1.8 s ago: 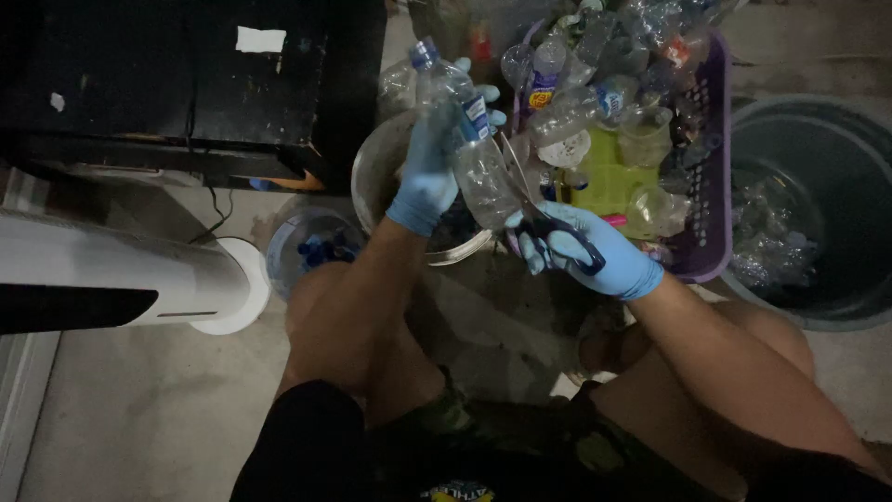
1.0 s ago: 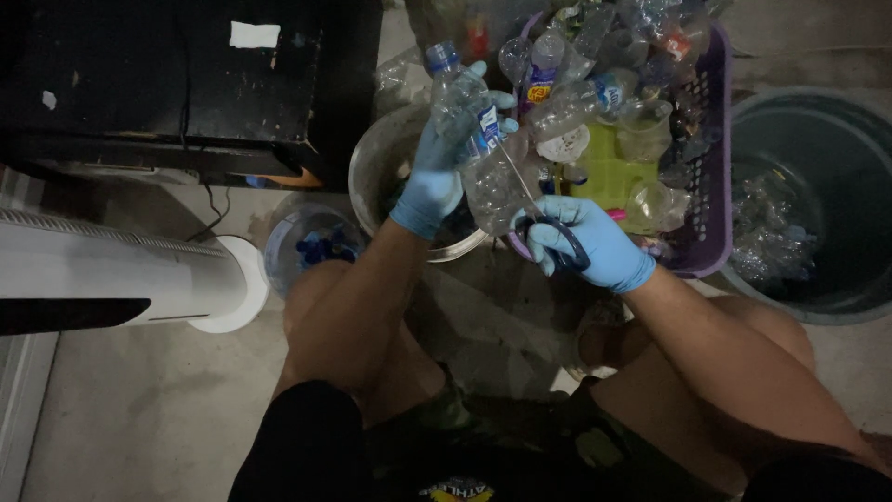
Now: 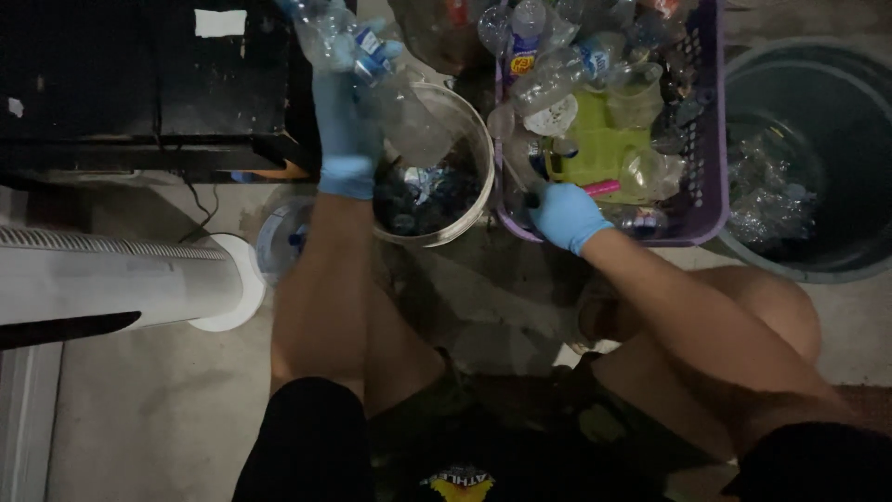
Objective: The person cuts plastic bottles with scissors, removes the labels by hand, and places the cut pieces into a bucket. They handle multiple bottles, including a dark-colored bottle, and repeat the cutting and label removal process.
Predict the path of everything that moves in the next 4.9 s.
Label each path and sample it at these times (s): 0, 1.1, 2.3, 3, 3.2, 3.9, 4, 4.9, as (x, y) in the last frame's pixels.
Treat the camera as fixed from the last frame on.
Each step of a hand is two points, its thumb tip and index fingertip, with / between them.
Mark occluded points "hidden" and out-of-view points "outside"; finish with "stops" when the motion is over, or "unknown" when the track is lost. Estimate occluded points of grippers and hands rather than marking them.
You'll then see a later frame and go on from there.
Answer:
clear plastic water bottle: (376, 77) (392, 86) (523, 104) (516, 104) (524, 105) (527, 117) stops
dark-handled scissors: (527, 192) (512, 203) (515, 225) stops
blue and white bottle label: (369, 56) (396, 66) (529, 116) (525, 117) (527, 116) (516, 117) (514, 117) (489, 119)
left hand: (341, 57)/(356, 23) (377, 62)/(380, 32) (531, 154)/(478, 107) (516, 134)/(508, 131) (497, 123)/(484, 126) (493, 117)/(492, 109) (481, 114)/(484, 110) (503, 114)/(492, 105)
right hand: (532, 207)/(540, 203) (513, 213)/(521, 207) (495, 180)/(551, 85) (494, 177)/(559, 87) (487, 171)/(568, 64) (502, 177)/(550, 94) (507, 177)/(550, 96) (560, 152)/(547, 146)

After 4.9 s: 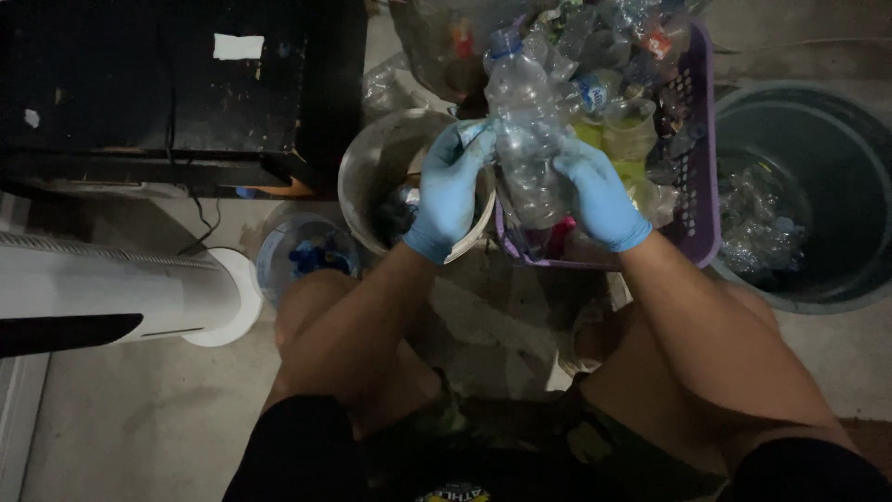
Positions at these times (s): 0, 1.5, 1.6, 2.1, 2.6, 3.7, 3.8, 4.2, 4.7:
clear plastic water bottle: (527, 132) (540, 151) (537, 151) (576, 102) (523, 108) (508, 186) (510, 181) (497, 168) (479, 138)
blue and white bottle label: (488, 135) (487, 152) (479, 150) (437, 166) (427, 197) hidden hidden hidden hidden
left hand: (501, 130)/(491, 122) (498, 148)/(493, 134) (492, 153)/(499, 141) (440, 161)/(444, 145) (433, 195)/(420, 180) (499, 119)/(522, 109) (500, 114)/(522, 97) (511, 93)/(512, 94) (494, 83)/(477, 94)
right hand: (555, 168)/(542, 162) (509, 197)/(516, 158) (516, 202)/(520, 166) (571, 127)/(557, 89) (513, 143)/(507, 117) (543, 195)/(484, 214) (547, 187)/(490, 209) (484, 177)/(481, 194) (463, 175)/(484, 156)

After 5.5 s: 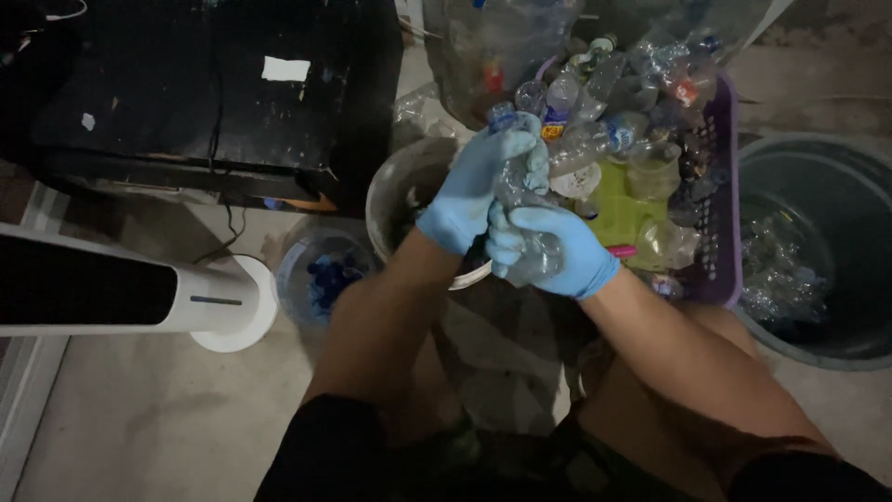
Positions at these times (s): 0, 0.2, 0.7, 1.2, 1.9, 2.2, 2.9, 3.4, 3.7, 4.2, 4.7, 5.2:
clear plastic water bottle: (520, 198) (509, 190) (496, 181) (492, 190) (528, 161) (654, 124) outside (833, 279) (780, 302) (775, 297) hidden hidden
left hand: (524, 144)/(530, 138) (516, 129)/(525, 128) (510, 143)/(503, 152) (503, 169)/(500, 172) (521, 126)/(518, 124) (532, 161)/(511, 151) (509, 201)/(493, 194) (528, 204)/(510, 199) (532, 203)/(512, 199) (521, 211)/(511, 200) (527, 208)/(521, 197) (514, 212)/(507, 205)
right hand: (519, 205)/(502, 218) (501, 202)/(496, 208) (485, 212)/(501, 208) (503, 212)/(505, 218) (526, 197)/(543, 198) (656, 163)/(662, 161) (891, 261)/(869, 257) (835, 291)/(817, 294) (756, 318)/(748, 322) (725, 297)/(754, 300) (737, 278)/(775, 269) (756, 293)/(760, 286)

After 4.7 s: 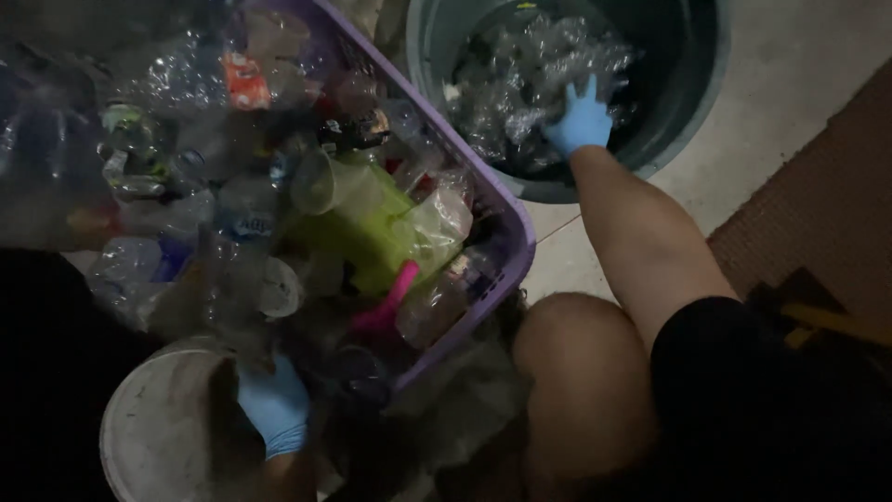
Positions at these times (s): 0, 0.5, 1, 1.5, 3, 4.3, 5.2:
dark-handled scissors: (348, 379) (348, 379) (348, 379) (348, 379) (348, 379) (348, 379) (312, 347)
small dark-labelled bottle: (353, 134) (353, 134) (353, 134) (353, 134) (289, 137) (124, 469) (121, 454)
left hand: (277, 353)/(261, 348) (280, 353)/(269, 348) (284, 355)/(277, 350) (283, 355)/(280, 351) (269, 342)/(260, 349) (75, 486)/(99, 449) (74, 466)/(97, 429)
right hand: (546, 129)/(569, 85) (578, 111)/(578, 96) (561, 87)/(553, 77) (560, 97)/(549, 75) (300, 165)/(296, 100) (293, 436)/(304, 386) (322, 352)/(335, 323)

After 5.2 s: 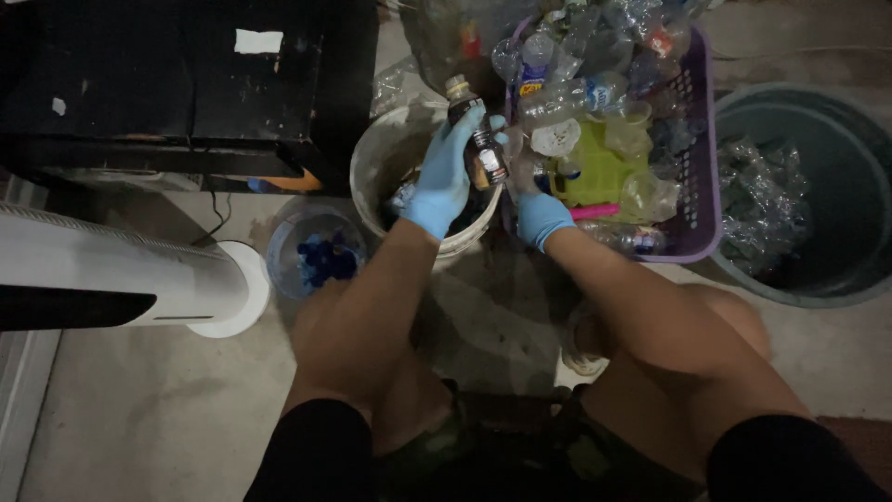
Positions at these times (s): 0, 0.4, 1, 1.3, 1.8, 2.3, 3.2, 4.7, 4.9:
dark-handled scissors: (516, 212) (552, 191) (543, 200) (534, 212) (533, 212) (530, 213) (522, 210) stops
small dark-labelled bottle: (477, 132) (458, 126) (448, 97) (446, 94) (450, 89) (449, 90) (441, 90) stops
left hand: (477, 110)/(482, 111) (459, 102)/(459, 106) (449, 87)/(450, 74) (444, 85)/(445, 69) (451, 84)/(452, 67) (453, 84)/(452, 69) (444, 83)/(443, 68) stops
right hand: (513, 222)/(530, 217) (558, 211)/(565, 197) (555, 212)/(527, 218) (547, 223)/(515, 229) (543, 222)/(514, 229) (537, 226)/(511, 229) (530, 225)/(512, 232) stops

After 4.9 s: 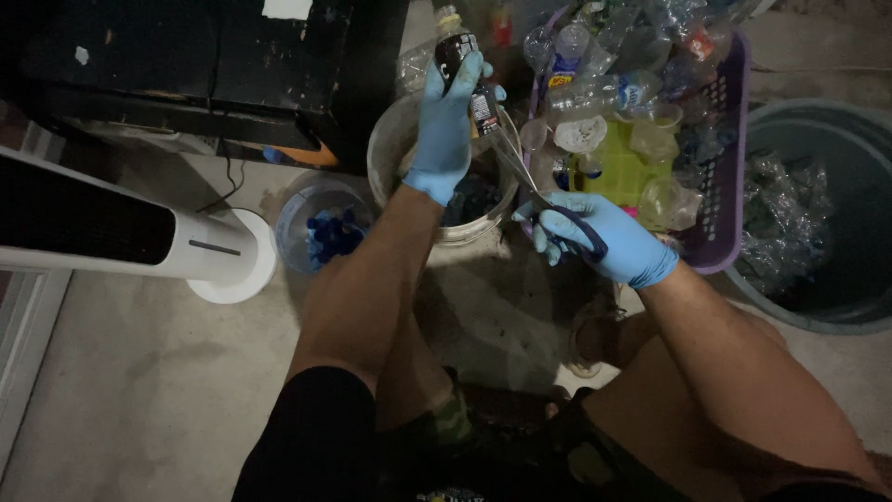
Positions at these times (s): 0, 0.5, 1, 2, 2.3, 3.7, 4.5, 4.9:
small dark-labelled bottle: (466, 72) (469, 71) (492, 77) (482, 74) (471, 73) (491, 80) (484, 76) (480, 75)
left hand: (472, 63)/(474, 50) (486, 70)/(461, 22) (516, 97)/(485, 22) (499, 88)/(473, 24) (478, 72)/(459, 26) (517, 99)/(482, 27) (503, 90)/(468, 26) (496, 87)/(464, 29)
right hand: (544, 217)/(531, 228) (545, 217)/(524, 221) (547, 218)/(529, 228) (537, 223)/(535, 234) (540, 225)/(534, 227) (546, 223)/(536, 235) (542, 223)/(533, 239) (530, 226)/(548, 252)

